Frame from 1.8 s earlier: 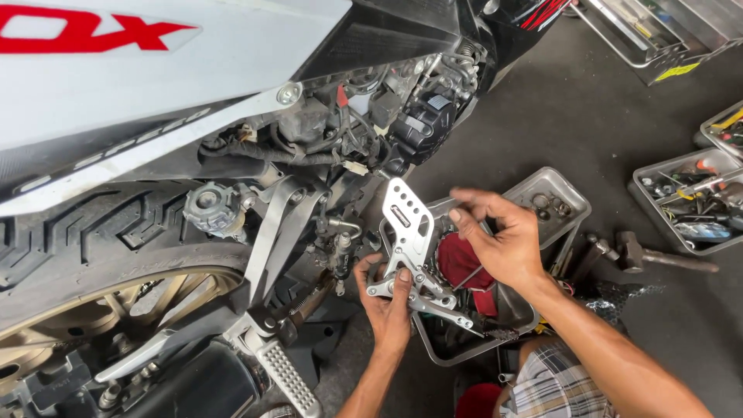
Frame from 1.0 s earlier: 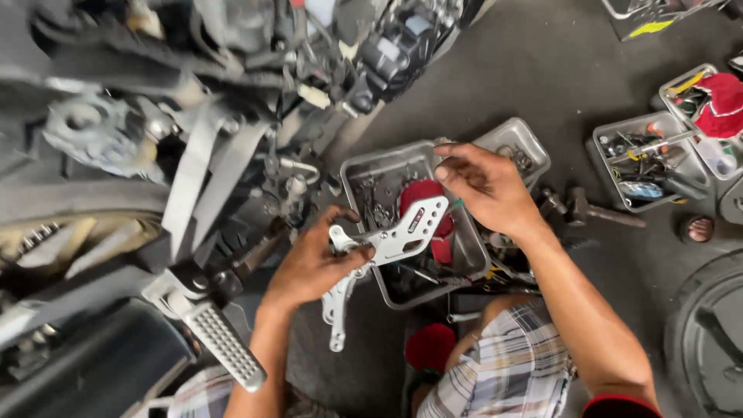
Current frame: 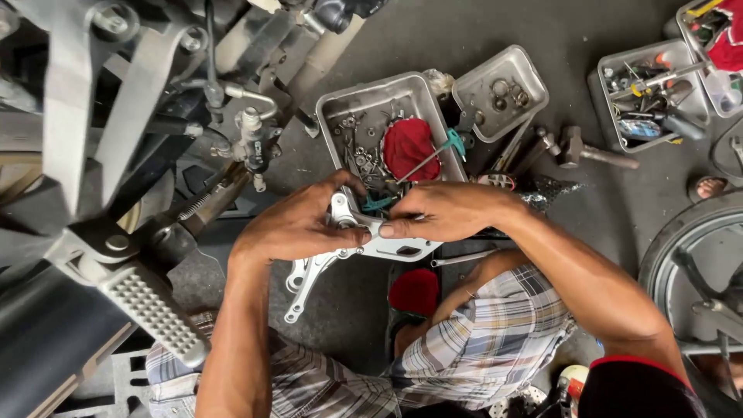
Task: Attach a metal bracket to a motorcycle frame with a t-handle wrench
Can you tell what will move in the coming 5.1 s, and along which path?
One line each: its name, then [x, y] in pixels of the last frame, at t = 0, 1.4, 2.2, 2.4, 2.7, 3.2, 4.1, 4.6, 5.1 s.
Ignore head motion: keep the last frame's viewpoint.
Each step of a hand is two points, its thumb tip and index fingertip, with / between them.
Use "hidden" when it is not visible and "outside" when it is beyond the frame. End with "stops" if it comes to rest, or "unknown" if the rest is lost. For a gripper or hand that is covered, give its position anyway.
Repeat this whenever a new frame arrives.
silver footrest bracket: [323, 253] [339, 213] [351, 202] [348, 207] [364, 237] [344, 275] [344, 240] [325, 235] [346, 264]
perforated silver heel guard plate: [409, 244] [407, 120] [399, 97] [385, 99] [374, 146] [323, 203] [329, 176] [338, 180] [339, 210]
teal T-handle hex wrench: hidden [395, 224] [395, 224] [389, 215] [384, 207] [380, 199] [435, 218] [431, 238] [434, 236]
left hand: [371, 238]/[364, 200] [356, 170]/[337, 133] [354, 162]/[330, 132] [353, 173]/[329, 146] [342, 193]/[353, 191] [322, 258]/[316, 242] [345, 225]/[325, 202] [338, 230]/[325, 204] [358, 266]/[338, 234]
right hand: [386, 231]/[412, 246] [466, 75]/[463, 52] [393, 127]/[386, 108] [412, 115]/[408, 95] [389, 151]/[384, 154] [394, 200]/[386, 185] [431, 223]/[416, 215] [425, 233]/[399, 222] [410, 236]/[404, 250]

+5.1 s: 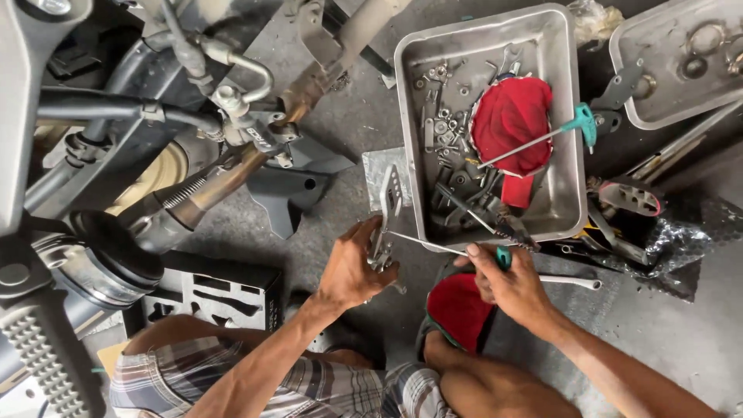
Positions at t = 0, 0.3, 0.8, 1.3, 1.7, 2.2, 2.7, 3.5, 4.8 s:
silver footrest bracket: [382, 262] [379, 251] [386, 258] [394, 332] [406, 303] [394, 313] [376, 303] [341, 298] [372, 323]
perforated silver heel guard plate: [390, 197] [370, 197] [344, 235] [371, 241] [360, 222] [363, 222] [325, 225] [300, 230] [347, 242]
teal T-handle hex wrench: [502, 257] [505, 250] [501, 282] [468, 345] [488, 230] [342, 158] [387, 198] [531, 245] [445, 293]
left hand: [395, 269]/[383, 225] [397, 261]/[379, 231] [398, 264]/[397, 232] [393, 239]/[405, 269] [354, 203]/[399, 246] [388, 227]/[403, 259] [340, 217]/[368, 241] [306, 226]/[348, 241] [353, 231]/[382, 265]
right hand: [468, 252]/[456, 264] [466, 244]/[467, 265] [460, 279]/[453, 288] [448, 323]/[484, 337] [479, 250]/[539, 172] [393, 250]/[401, 225] [425, 198]/[424, 192] [522, 245]/[508, 241] [432, 302]/[420, 294]

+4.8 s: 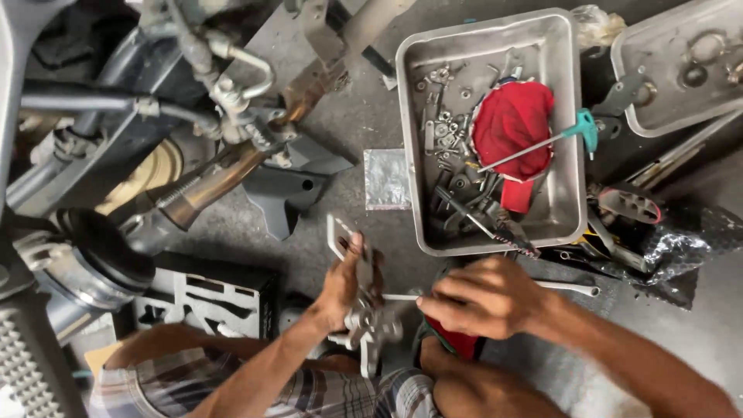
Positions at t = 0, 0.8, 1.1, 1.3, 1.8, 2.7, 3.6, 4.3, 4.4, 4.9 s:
silver footrest bracket: [371, 327] [399, 306] [397, 314] [399, 308] [396, 309] [400, 305] [404, 298] [393, 304] [393, 307] [402, 300]
perforated silver heel guard plate: [347, 245] [341, 239] [346, 240] [348, 235] [352, 234] [363, 231] [369, 223] [355, 233] [354, 234] [362, 228]
teal T-handle hex wrench: [447, 298] [463, 232] [454, 243] [469, 243] [472, 229] [440, 251] [451, 254] [453, 214] [448, 215] [458, 226]
left hand: [354, 233]/[382, 268] [340, 227]/[352, 232] [336, 225]/[387, 243] [338, 219]/[388, 237] [341, 220]/[390, 240] [341, 217]/[409, 229] [353, 207]/[415, 221] [331, 208]/[399, 222] [327, 217]/[383, 229] [337, 203]/[403, 215]
right hand: [435, 308]/[423, 300] [416, 259]/[431, 232] [421, 276]/[400, 257] [411, 267]/[422, 241] [430, 265]/[397, 249] [403, 267]/[427, 255] [442, 255]/[422, 243] [431, 250]/[411, 230] [425, 256]/[407, 228] [431, 249]/[417, 236]

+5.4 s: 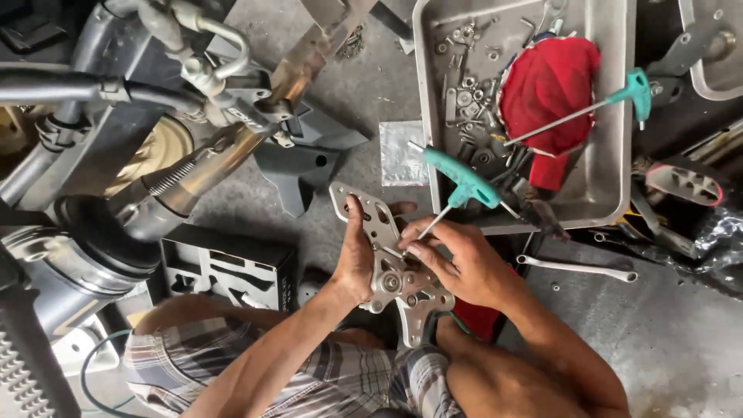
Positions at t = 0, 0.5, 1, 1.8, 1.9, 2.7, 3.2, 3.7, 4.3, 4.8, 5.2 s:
silver footrest bracket: [409, 291] [401, 298] [404, 297] [405, 300] [406, 297] [413, 306] [409, 304] stops
perforated silver heel guard plate: [366, 217] [374, 214] [377, 217] [375, 213] [374, 212] [381, 218] [376, 214] stops
teal T-handle hex wrench: [464, 186] [509, 199] [609, 18] [510, 225] [506, 246] [487, 232] [476, 190] [474, 217] [465, 210] [474, 200] [485, 215]
left hand: [349, 195]/[415, 204] [370, 182]/[426, 220] [369, 191]/[416, 225] [364, 190]/[422, 213] [364, 197]/[420, 217] [367, 192]/[415, 219] [368, 194]/[426, 222] [360, 193]/[426, 219] [360, 198]/[391, 207] [361, 193]/[409, 237] [365, 201]/[419, 227]
right hand: [409, 248]/[399, 238] [424, 247]/[417, 246] [519, 50]/[512, 51] [401, 246]/[414, 239] [392, 252]/[399, 244] [406, 252]/[389, 235] [423, 237]/[405, 218] [421, 246]/[416, 234] [405, 233]/[422, 220] [403, 241]/[409, 220] [424, 253]/[399, 223]

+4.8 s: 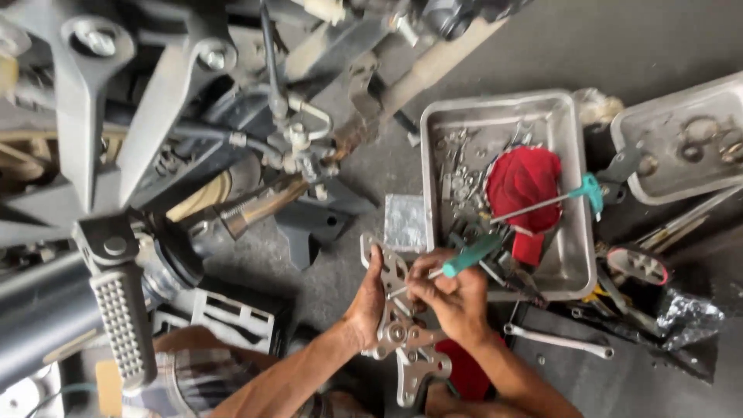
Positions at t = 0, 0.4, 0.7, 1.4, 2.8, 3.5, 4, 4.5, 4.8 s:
silver footrest bracket: [410, 345] [410, 350] [407, 352] [403, 356] [405, 336] [460, 225] [494, 170] [489, 176] [489, 176]
perforated silver heel guard plate: [385, 265] [383, 263] [383, 264] [381, 260] [427, 254] [609, 224] [605, 231] [575, 213] [574, 224]
teal T-handle hex wrench: [469, 257] [482, 266] [473, 264] [511, 302] [474, 221] stops
left hand: [376, 243]/[414, 283] [377, 252]/[420, 279] [368, 237]/[423, 266] [387, 251]/[422, 277] [415, 234]/[458, 263] [470, 111]/[496, 143] [450, 114]/[488, 121] [484, 100]/[501, 116] [486, 103]/[497, 111]
right hand: [411, 283]/[417, 266] [430, 290]/[411, 264] [410, 279]/[420, 269] [397, 300]/[398, 293] [505, 270]/[516, 240] [597, 255]/[618, 219] [589, 259]/[607, 227] [546, 240]/[589, 202] [544, 252]/[586, 213]

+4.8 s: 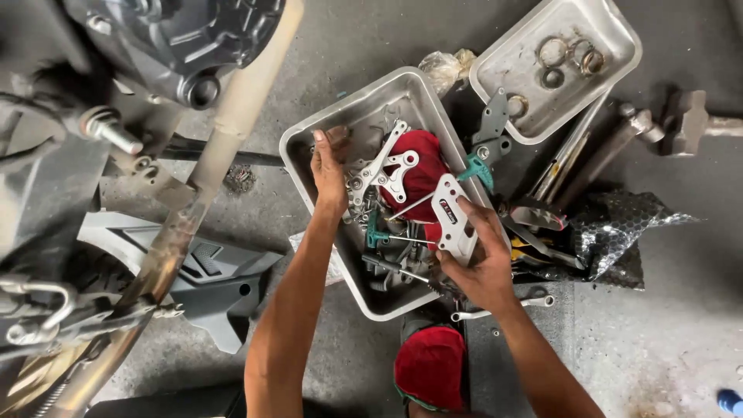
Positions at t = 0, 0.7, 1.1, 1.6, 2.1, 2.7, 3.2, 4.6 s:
perforated silver heel guard plate: [454, 217] [356, 260] [334, 266] [333, 269] [349, 276] [367, 290] [361, 280] [333, 270]
red and dark cloth rag: [416, 172] [416, 172] [416, 172] [449, 196] [485, 208] [398, 237] [409, 235] [363, 338]
left hand: [318, 128]/[344, 124] [293, 248]/[345, 218] [271, 255]/[318, 230] [290, 248]/[339, 238] [321, 252]/[358, 251] [335, 252]/[360, 237] [333, 251]/[370, 251] [299, 253]/[333, 236]
right hand: [439, 254]/[459, 204] [381, 274]/[375, 242] [437, 214]/[428, 211] [472, 196]/[464, 193] [484, 220]/[495, 198] [364, 271]/[339, 259] [369, 269]/[362, 257] [356, 375]/[335, 353]

